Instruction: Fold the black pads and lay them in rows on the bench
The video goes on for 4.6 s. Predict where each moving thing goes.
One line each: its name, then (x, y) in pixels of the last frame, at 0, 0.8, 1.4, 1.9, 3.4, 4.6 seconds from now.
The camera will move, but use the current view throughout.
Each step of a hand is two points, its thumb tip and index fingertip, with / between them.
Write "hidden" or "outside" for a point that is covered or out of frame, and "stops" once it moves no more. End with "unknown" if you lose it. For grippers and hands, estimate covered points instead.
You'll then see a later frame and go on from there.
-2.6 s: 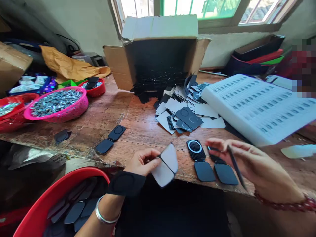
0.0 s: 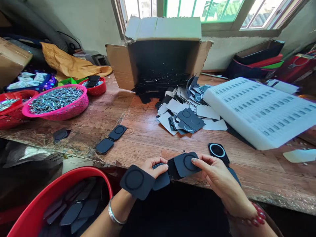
black hinged folding pad: (169, 171) (177, 177) (177, 177) (176, 177) (172, 167) (170, 165)
black adhesive cover with embossed ring: (187, 164) (190, 171) (190, 172) (190, 172) (182, 159) (179, 158)
black adhesive cover with embossed ring: (137, 182) (145, 187) (146, 186) (146, 186) (149, 193) (146, 195)
left hand: (170, 167)/(169, 168) (176, 172)/(180, 170) (176, 172)/(181, 170) (176, 172)/(179, 169) (173, 162)/(177, 160) (170, 162)/(172, 158)
right hand: (190, 159)/(189, 161) (192, 166)/(191, 167) (191, 166)/(194, 171) (190, 166)/(194, 171) (195, 157)/(202, 150) (190, 153)/(203, 149)

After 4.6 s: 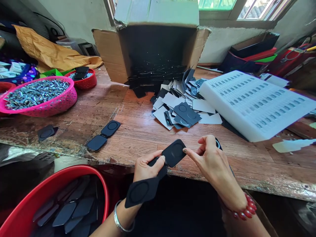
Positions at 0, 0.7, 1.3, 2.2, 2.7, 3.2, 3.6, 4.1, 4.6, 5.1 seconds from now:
black hinged folding pad: (165, 161) (170, 161) (168, 161) (170, 159) (170, 159) (173, 159) (175, 159) (173, 161) (165, 157) (164, 153)
black adhesive cover with embossed ring: (174, 153) (177, 150) (172, 148) (176, 149) (178, 149) (182, 149) (181, 150) (177, 151) (169, 153) (167, 165)
black adhesive cover with embossed ring: (141, 192) (143, 189) (148, 198) hidden hidden hidden hidden (160, 203) (148, 185) (140, 176)
left hand: (166, 158)/(167, 153) (172, 156)/(168, 153) (175, 161)/(171, 152) (171, 163)/(171, 154) (173, 161)/(169, 153) (176, 163)/(171, 156) (178, 163)/(175, 157) (178, 163)/(175, 153) (174, 158)/(170, 153) (170, 159)/(166, 150)
right hand: (186, 147)/(198, 144) (174, 153)/(183, 141) (180, 150)/(183, 147) (182, 148)/(181, 145) (183, 148)/(185, 147) (190, 147)/(191, 148) (188, 147)/(188, 150) (183, 148)/(186, 152) (178, 157)/(176, 161) (179, 170)/(174, 175)

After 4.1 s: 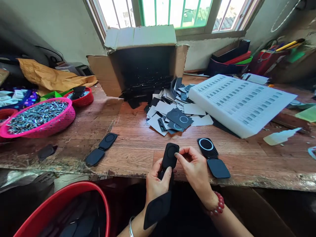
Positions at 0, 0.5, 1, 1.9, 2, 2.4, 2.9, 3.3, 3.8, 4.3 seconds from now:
black hinged folding pad: (168, 166) (157, 163) (155, 159) (157, 185) stops
black adhesive cover with embossed ring: (170, 155) (161, 158) (158, 170) (173, 175) (172, 176) (171, 176) (171, 176) (169, 176) stops
black adhesive cover with embossed ring: (157, 210) (145, 193) (137, 185) (127, 186) (128, 187) (130, 187) (131, 187) (131, 188) (131, 188) (132, 193)
left hand: (172, 167)/(170, 158) (167, 162)/(164, 158) (164, 164)/(161, 156) (162, 177)/(168, 170) (163, 177)/(169, 170) (165, 177)/(171, 170) (166, 176)/(170, 169) stops
right hand: (175, 152)/(178, 155) (171, 161)/(170, 166) (173, 174)/(168, 179) (180, 170)/(183, 175) (178, 169)/(183, 175) (178, 170)/(182, 176) (177, 171)/(182, 177) stops

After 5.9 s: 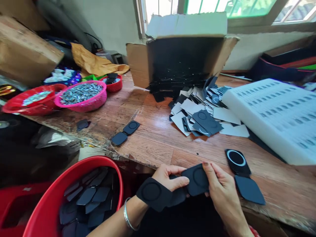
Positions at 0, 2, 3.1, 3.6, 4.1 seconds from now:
black hinged folding pad: (186, 188) (118, 129) stops
black hinged folding pad: (243, 176) (203, 165) (166, 148) (172, 149) (177, 164)
black adhesive cover with embossed ring: (196, 179) (124, 124) stops
black adhesive cover with embossed ring: (154, 194) (178, 194) (157, 181) (156, 184) (199, 163)
left hand: (194, 182)/(195, 177) (199, 173)/(203, 173) (167, 148)/(171, 140) (172, 144)/(173, 141) (181, 162)/(181, 156)
right hand: (201, 161)/(199, 172) outside (179, 205)/(162, 198) (174, 207)/(159, 205) (211, 160)/(214, 169)

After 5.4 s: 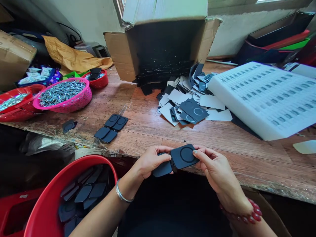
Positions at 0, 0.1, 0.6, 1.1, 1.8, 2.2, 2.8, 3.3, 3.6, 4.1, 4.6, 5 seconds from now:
black adhesive cover with embossed ring: (185, 156) (184, 156) (183, 156) (182, 154) (181, 154) (181, 154) (179, 160) (192, 152) (187, 157) stops
left hand: (175, 158)/(178, 153) (175, 157)/(177, 153) (174, 156)/(177, 152) (175, 155)/(177, 152) (174, 155)/(176, 150) (176, 157)/(177, 152) (175, 155)/(177, 151) (173, 152)/(177, 150) (173, 155)/(178, 153) (173, 155)/(178, 152) (173, 155)/(177, 152) (175, 154)/(178, 153)
right hand: (192, 149)/(195, 156) (192, 149)/(196, 157) (192, 150)/(195, 157) (191, 149)/(193, 157) (191, 148)/(192, 155) (191, 149)/(192, 156) (187, 169)/(182, 171) (201, 153)/(202, 161) (196, 150)/(199, 159) (194, 150)/(196, 160) stops

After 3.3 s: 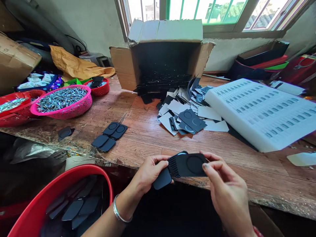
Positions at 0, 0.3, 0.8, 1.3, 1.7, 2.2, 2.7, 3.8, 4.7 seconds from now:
black hinged folding pad: (170, 171) (173, 175) (172, 176) (172, 176) (172, 176) (172, 176) (170, 175) (98, 135) (97, 130)
black adhesive cover with embossed ring: (192, 165) (187, 169) (185, 169) (185, 170) (185, 169) (184, 168) (181, 166) (104, 126) (105, 124)
left hand: (173, 164)/(177, 161) (173, 167)/(178, 165) (173, 167)/(178, 164) (173, 166)/(177, 164) (176, 166)/(178, 164) (178, 167)/(178, 164) (176, 166)/(176, 162) (99, 127)/(100, 128) unknown
right hand: (201, 166)/(203, 174) (196, 162)/(199, 172) (194, 162)/(197, 172) (194, 163)/(196, 170) (193, 162)/(197, 171) (192, 162)/(195, 171) (191, 162)/(191, 169) (177, 153)/(180, 162) (197, 134)/(193, 127)

